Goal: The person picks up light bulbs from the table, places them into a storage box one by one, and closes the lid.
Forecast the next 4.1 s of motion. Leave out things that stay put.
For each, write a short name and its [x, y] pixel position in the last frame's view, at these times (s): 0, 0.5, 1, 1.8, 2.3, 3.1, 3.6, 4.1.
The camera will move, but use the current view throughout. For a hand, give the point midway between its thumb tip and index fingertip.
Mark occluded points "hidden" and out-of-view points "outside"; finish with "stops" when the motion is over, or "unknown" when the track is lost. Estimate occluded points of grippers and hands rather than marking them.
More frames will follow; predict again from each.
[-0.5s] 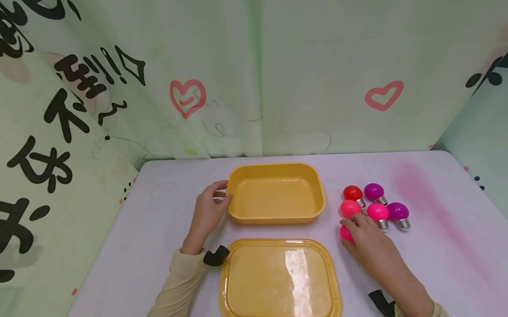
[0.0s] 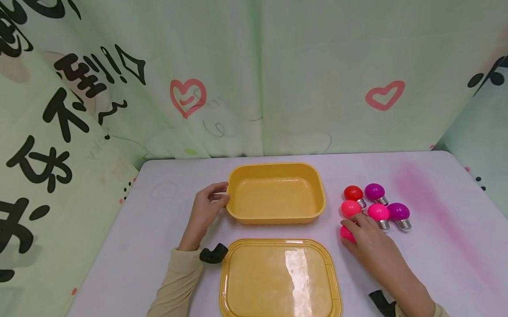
pink light bulb: [347, 232] [345, 230] [331, 214] [316, 190] [304, 185] [296, 186] stops
right hand: [345, 234] [343, 230] [331, 214] [316, 192] [305, 185] [299, 185] stops

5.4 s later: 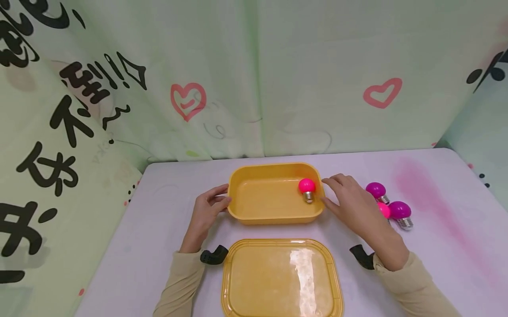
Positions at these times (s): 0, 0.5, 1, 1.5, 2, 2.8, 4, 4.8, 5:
coral pink light bulb: [353, 207] [353, 207] [349, 209] [349, 209] [344, 201] [326, 188] [292, 195] stops
right hand: [328, 191] [344, 199] [351, 209] [351, 210] [348, 203] [328, 191] [297, 195] stops

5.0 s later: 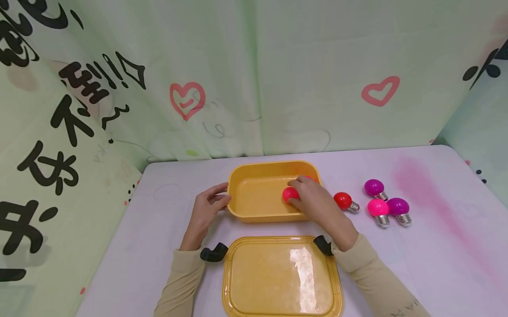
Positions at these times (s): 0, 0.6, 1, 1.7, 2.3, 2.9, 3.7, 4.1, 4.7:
red light bulb: [344, 202] [344, 202] [344, 202] [341, 200] [337, 191] [327, 182] [295, 185] [284, 188] [274, 193]
right hand: [295, 193] [317, 189] [334, 191] [342, 200] [339, 193] [330, 185] [301, 187] [288, 190] [279, 194]

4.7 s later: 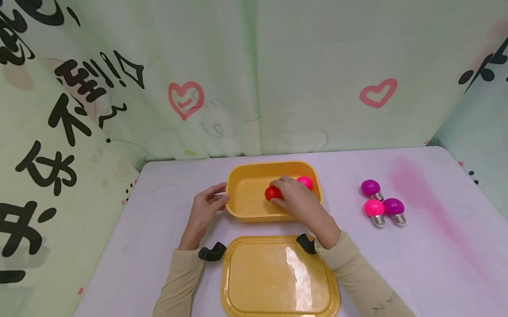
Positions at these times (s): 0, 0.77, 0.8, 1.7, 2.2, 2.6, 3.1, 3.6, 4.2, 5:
red light bulb: [273, 194] [268, 194] [268, 194] [260, 211] stops
pink light bulb: [375, 210] [375, 210] [375, 210] [375, 210] [375, 210] [375, 210] [372, 208] [370, 206] [369, 207] [349, 198]
right hand: [278, 194] [274, 193] [273, 193] [288, 189] [313, 190] [333, 193] [352, 197] [366, 203] [370, 209] [350, 199]

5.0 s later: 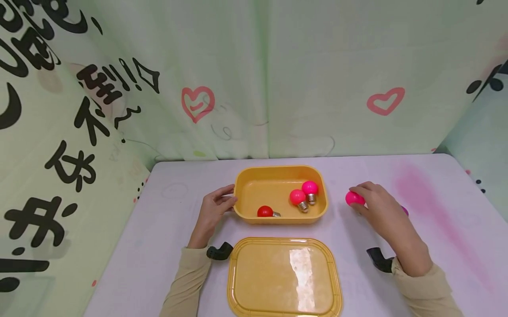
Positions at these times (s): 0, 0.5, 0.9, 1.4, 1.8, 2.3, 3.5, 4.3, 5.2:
pink light bulb: [354, 198] [333, 190] [321, 188] [304, 188] [292, 190] [281, 193] [275, 197] stops
right hand: [354, 200] [335, 193] [322, 191] [307, 191] [296, 192] [285, 194] [279, 197] [283, 197] [310, 192]

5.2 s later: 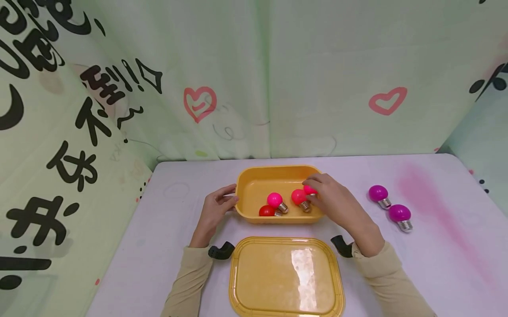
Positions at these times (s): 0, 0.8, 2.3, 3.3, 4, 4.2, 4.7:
purple light bulb: [379, 195] [379, 195] [373, 192] [357, 185] [330, 178] [322, 177] [309, 178]
right hand: [312, 192] [337, 188] [372, 189] [356, 186] [330, 179] [323, 178] [311, 179]

